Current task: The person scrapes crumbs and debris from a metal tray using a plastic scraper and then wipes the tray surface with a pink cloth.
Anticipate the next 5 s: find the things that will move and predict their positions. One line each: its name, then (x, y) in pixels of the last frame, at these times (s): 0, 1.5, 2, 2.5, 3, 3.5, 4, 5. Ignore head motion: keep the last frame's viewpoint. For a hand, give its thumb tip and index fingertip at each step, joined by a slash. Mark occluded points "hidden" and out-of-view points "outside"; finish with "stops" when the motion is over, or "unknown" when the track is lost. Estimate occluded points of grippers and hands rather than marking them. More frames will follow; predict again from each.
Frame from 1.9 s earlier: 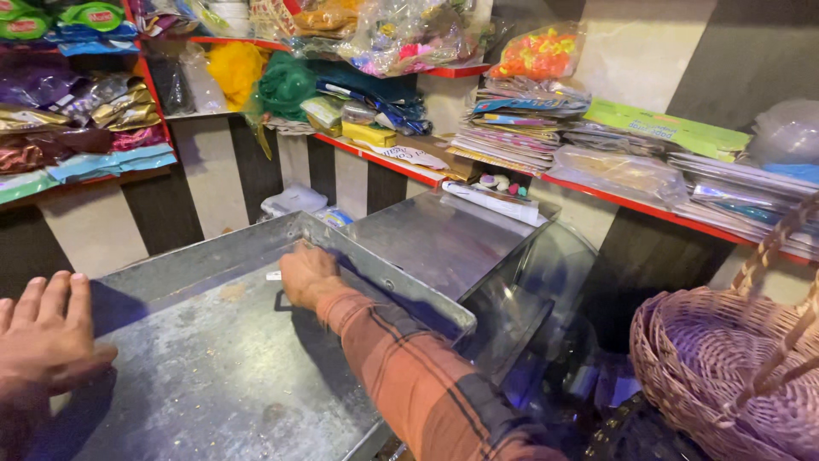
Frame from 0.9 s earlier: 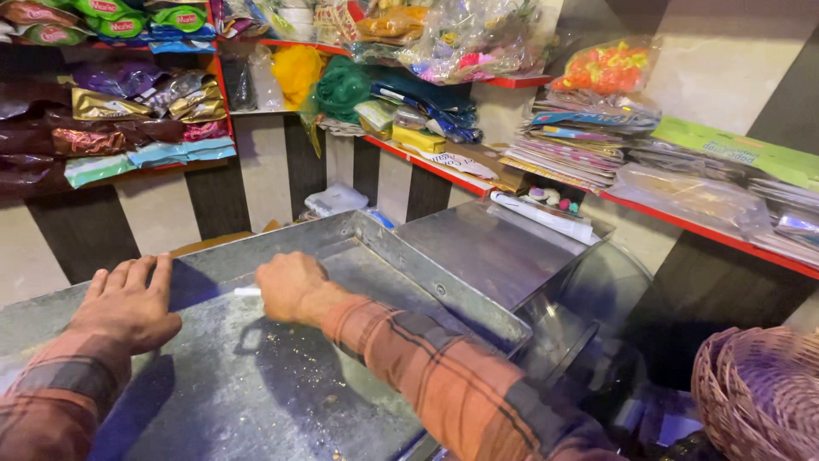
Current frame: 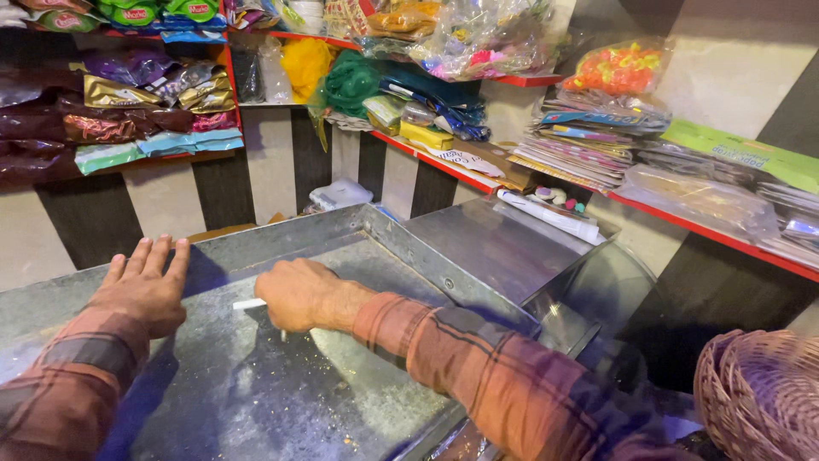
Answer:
white plastic scraper: (253, 306) (278, 288) (307, 284) (355, 254) (240, 329) (340, 289) (370, 295) (364, 435)
left hand: (161, 299)/(183, 243) (181, 301)/(186, 243) (184, 303)/(186, 245) (189, 306)/(185, 246) (195, 303)/(188, 245) (189, 308)/(188, 247) (199, 303)/(187, 246) (200, 299)/(185, 246)
right hand: (286, 303)/(284, 304) (297, 297)/(298, 298) (323, 301)/(337, 290) (360, 268)/(371, 261) (258, 349)/(279, 334) (351, 308)/(367, 302) (378, 321)/(394, 314) outside

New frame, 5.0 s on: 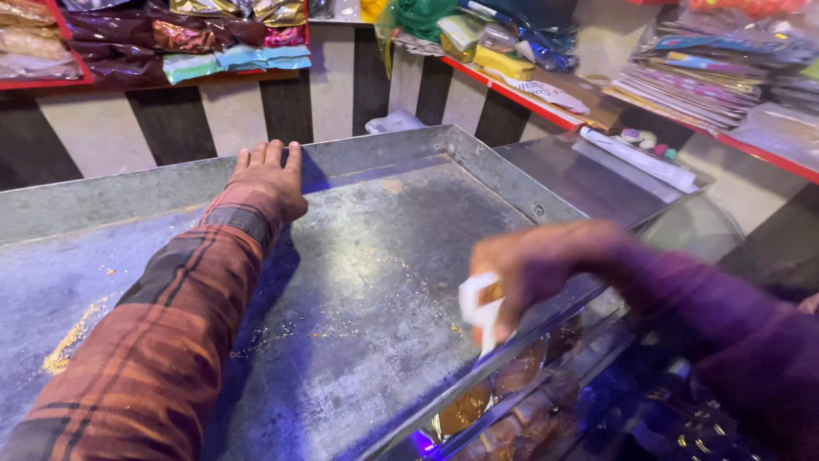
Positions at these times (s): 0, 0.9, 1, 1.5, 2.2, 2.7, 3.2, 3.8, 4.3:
white plastic scraper: (482, 311) (463, 309) (427, 272) (547, 285) (484, 221) (450, 279) (428, 240) (282, 217) (280, 262)
left hand: (305, 196)/(290, 147) (304, 201)/(289, 147) (301, 201)/(288, 147) (307, 198)/(288, 148) (294, 194)/(290, 146) (192, 219)/(200, 147) (81, 316)/(123, 250) (79, 359)/(121, 282) (46, 383)/(65, 360)
right hand: (492, 337)/(482, 336) (466, 319)/(446, 315) (436, 290)/(420, 285) (556, 305)/(536, 305) (486, 234)/(479, 223) (416, 256)/(433, 251) (398, 225)/(415, 213) (304, 237)/(312, 230) (293, 276)/(309, 260)

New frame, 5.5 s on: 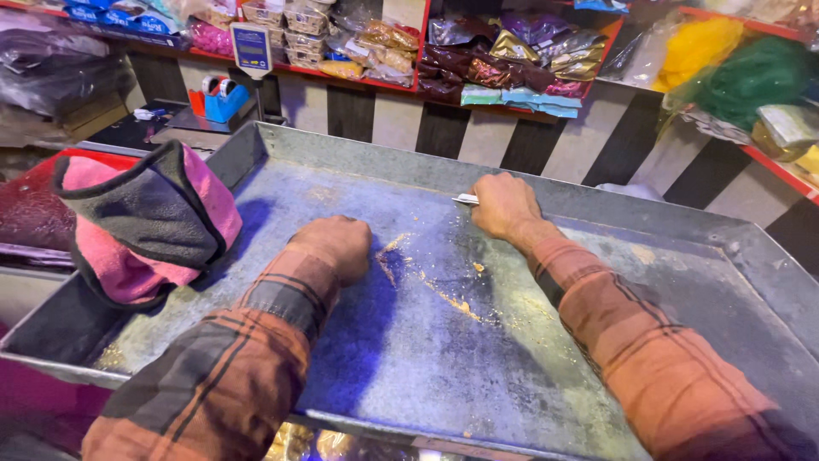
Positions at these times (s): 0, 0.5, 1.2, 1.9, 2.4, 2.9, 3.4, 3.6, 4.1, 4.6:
white plastic scraper: (467, 200) (436, 211) (412, 236) (427, 264) (472, 284) (493, 253) (472, 296) (492, 266) (448, 262) (492, 211)
left hand: (354, 253)/(356, 256) (354, 250)/(355, 249) (343, 247)/(361, 221) (339, 254)/(347, 233) (341, 249)/(346, 241) (347, 251)/(350, 244) (348, 255)/(352, 245) stops
right hand: (474, 210)/(475, 216) (448, 222)/(445, 224) (438, 243)/(415, 243) (453, 267)/(428, 271) (495, 286)/(476, 294) (496, 266)/(488, 257) (457, 288)/(466, 282) (485, 262)/(492, 258) (446, 259)/(453, 243) (494, 214)/(497, 192)

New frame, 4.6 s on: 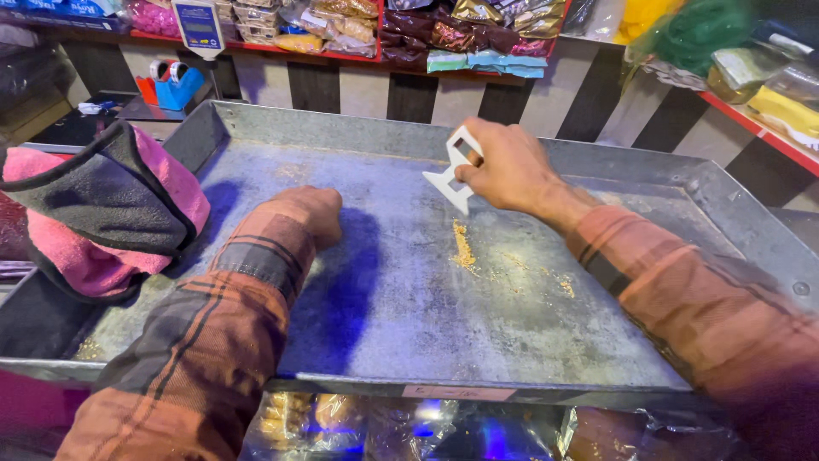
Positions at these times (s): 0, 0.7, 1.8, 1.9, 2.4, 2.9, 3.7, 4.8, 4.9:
white plastic scraper: (457, 169) (479, 198) (556, 248) (520, 243) (557, 260) (552, 257) (497, 243) (407, 216) (384, 227)
left hand: (323, 225)/(327, 222) (315, 231)/(324, 224) (354, 229)/(369, 213) (352, 231)/(366, 215) (345, 234)/(358, 222) (337, 228)/(348, 219) (318, 213)/(329, 203) (324, 205)/(338, 203) (326, 208)/(338, 203)
right hand: (458, 172)/(460, 150) (486, 219)/(502, 221) (529, 231)/(545, 242) (497, 222)/(505, 238) (523, 227)/(545, 247) (544, 262)/(538, 260) (485, 249)/(483, 242) (398, 205)/(402, 205) (378, 214)/(380, 213)

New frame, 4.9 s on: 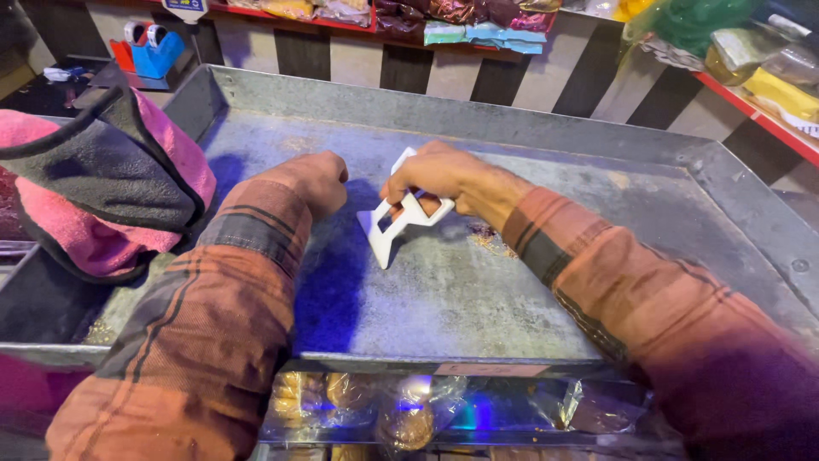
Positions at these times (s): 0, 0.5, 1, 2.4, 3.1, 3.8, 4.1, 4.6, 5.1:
white plastic scraper: (402, 211) (493, 164) (487, 226) (430, 111) (507, 35) (533, 254) (545, 359) (518, 339) (518, 339)
pink and gray cloth: (105, 182) (105, 182) (105, 182) (396, 40) (318, 105) (305, 193) (260, 301) (264, 317) (274, 280)
left hand: (336, 191)/(346, 185) (337, 195)/(346, 176) (218, 168)/(227, 129) unknown
right hand: (397, 198)/(398, 197) (481, 159)/(485, 156) (526, 225)/(483, 227) (374, 149)/(404, 141) (494, 79)/(490, 48) (510, 194)/(499, 165) (513, 310)/(515, 303) (491, 284)/(499, 303) (427, 286)/(454, 265)

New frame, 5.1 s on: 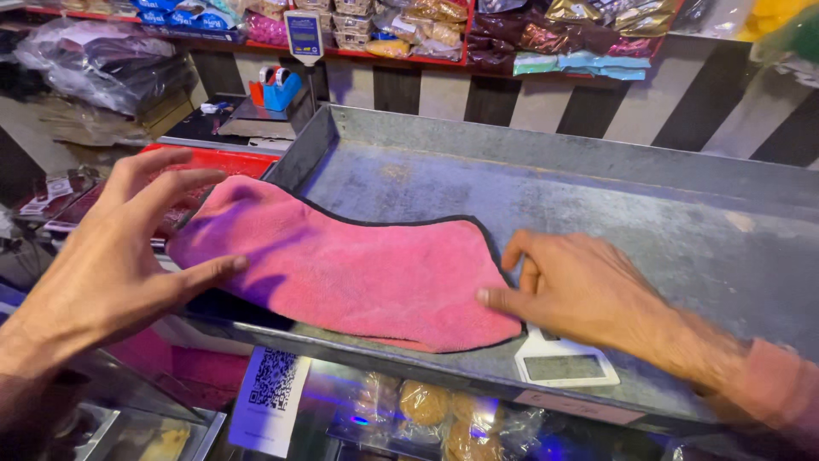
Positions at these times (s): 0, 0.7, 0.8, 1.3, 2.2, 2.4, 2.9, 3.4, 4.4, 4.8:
white plastic scraper: (558, 356) (558, 356) (558, 356) (558, 356) (558, 356) (558, 356) (558, 356) (586, 357) (661, 340) (688, 286)
pink and gray cloth: (352, 273) (353, 270) (353, 266) (350, 209) (398, 211) (392, 226) (420, 230) (386, 224) (411, 216) (405, 216)
left hand: (229, 257)/(199, 168) (210, 270)/(212, 253) (217, 229)/(204, 247) (129, 116)/(123, 37) (260, 219)/(274, 206) (276, 270)/(291, 265) (420, 250)/(430, 216) (497, 260)/(497, 226) (551, 183)/(550, 176) (565, 186)/(565, 200)
right hand: (485, 297)/(514, 281) (497, 311)/(539, 315) (499, 288)/(532, 301) (623, 129)/(595, 87) (540, 221)/(532, 210) (546, 222)/(533, 222) (499, 324)/(496, 286) (529, 341)/(524, 303) (610, 321)/(607, 307) (678, 264)/(672, 262)

